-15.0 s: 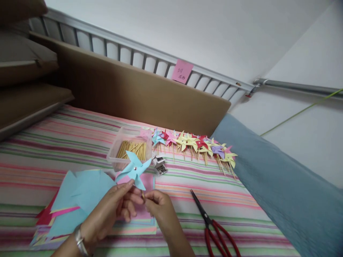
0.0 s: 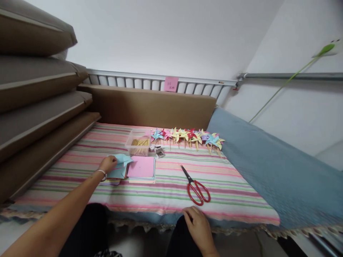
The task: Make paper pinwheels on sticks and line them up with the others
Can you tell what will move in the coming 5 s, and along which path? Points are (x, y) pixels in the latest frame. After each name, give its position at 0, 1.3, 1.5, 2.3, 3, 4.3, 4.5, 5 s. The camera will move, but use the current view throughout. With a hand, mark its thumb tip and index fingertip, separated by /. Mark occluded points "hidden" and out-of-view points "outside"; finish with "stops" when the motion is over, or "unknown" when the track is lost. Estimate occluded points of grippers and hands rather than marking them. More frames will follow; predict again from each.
light blue paper square: (121, 161) (139, 196) (133, 193) (127, 183) (123, 177) (134, 185) stops
red-handled scissors: (192, 182) (192, 182) (192, 182) (192, 191) outside outside stops
left hand: (120, 160)/(119, 157) (139, 202)/(141, 199) (133, 200)/(132, 197) (114, 192)/(118, 186) (102, 196)/(106, 190) (113, 210)/(118, 198) stops
right hand: (183, 210)/(183, 214) (141, 200)/(142, 196) (173, 186)/(173, 180) (190, 195)/(193, 188) outside outside outside outside

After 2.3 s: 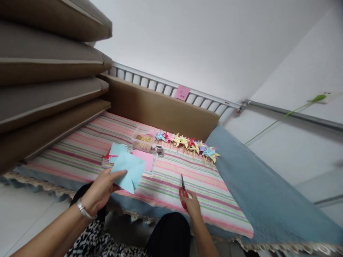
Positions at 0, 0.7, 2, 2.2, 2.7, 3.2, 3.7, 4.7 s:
light blue paper square: (129, 171) (124, 168) (133, 178) (133, 178) (133, 178) (128, 169) (143, 214) (130, 190)
red-handled scissors: (184, 191) (150, 235) (153, 243) (152, 243) (153, 243) (153, 241) (166, 207) outside
left hand: (128, 171)/(129, 168) (124, 169)/(124, 167) (135, 180)/(136, 174) (135, 179)/(136, 175) (134, 179)/(135, 175) (129, 171)/(129, 168) (144, 210)/(144, 208) (132, 188)/(133, 184)
right hand: (183, 193)/(186, 189) (139, 248)/(138, 231) (138, 244)/(138, 236) (137, 244)/(138, 235) (137, 244)/(138, 237) (143, 248)/(142, 235) (153, 212)/(157, 192) outside/(143, 253)

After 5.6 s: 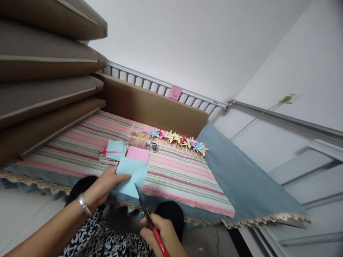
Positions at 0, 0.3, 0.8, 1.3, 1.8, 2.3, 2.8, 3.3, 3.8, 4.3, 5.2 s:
light blue paper square: (131, 176) (131, 178) (131, 177) (132, 178) (127, 172) (137, 191) (136, 176) (127, 174) (129, 174) (131, 176) (133, 177)
red-handled scissors: (152, 226) (152, 224) (152, 224) (153, 225) (160, 225) (155, 183) (155, 183) (152, 224) (152, 228) (153, 225) (153, 224)
left hand: (133, 175)/(134, 173) (133, 176)/(135, 173) (133, 176)/(135, 173) (133, 176)/(135, 172) (129, 173)/(130, 169) (138, 188)/(140, 187) (137, 174)/(140, 173) (128, 171)/(128, 170) (129, 172)/(130, 170) (132, 174)/(133, 173) (134, 175)/(135, 172)
right hand: (141, 230)/(140, 226) (140, 228)/(140, 224) (141, 229)/(140, 225) (141, 229)/(141, 229) (155, 232)/(150, 214) (147, 190)/(146, 174) (146, 183)/(149, 172) (140, 231)/(140, 223) (142, 234)/(140, 227) (143, 231)/(140, 223) (143, 228)/(142, 228)

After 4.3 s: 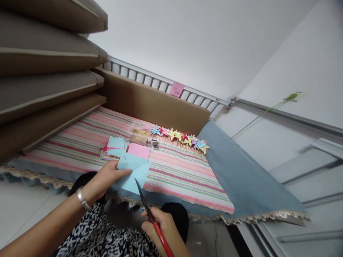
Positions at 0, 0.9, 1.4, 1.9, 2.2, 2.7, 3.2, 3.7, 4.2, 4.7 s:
light blue paper square: (132, 172) (134, 172) (128, 168) (139, 191) (143, 179) (131, 170) (132, 170) (132, 171) stops
red-handled scissors: (153, 220) (154, 219) (166, 220) (157, 184) (163, 181) (158, 206) (153, 221) stops
left hand: (133, 170)/(134, 169) (135, 171)/(136, 169) (130, 167)/(129, 166) (140, 186)/(141, 186) (137, 177)/(142, 174) (131, 167)/(131, 167) (132, 169)/(132, 169) (133, 169)/(133, 169) stops
right hand: (144, 225)/(141, 218) (144, 223)/(143, 222) (163, 227)/(155, 209) (149, 188)/(147, 172) (152, 180)/(157, 169) (147, 207)/(148, 197) (142, 227)/(140, 224) stops

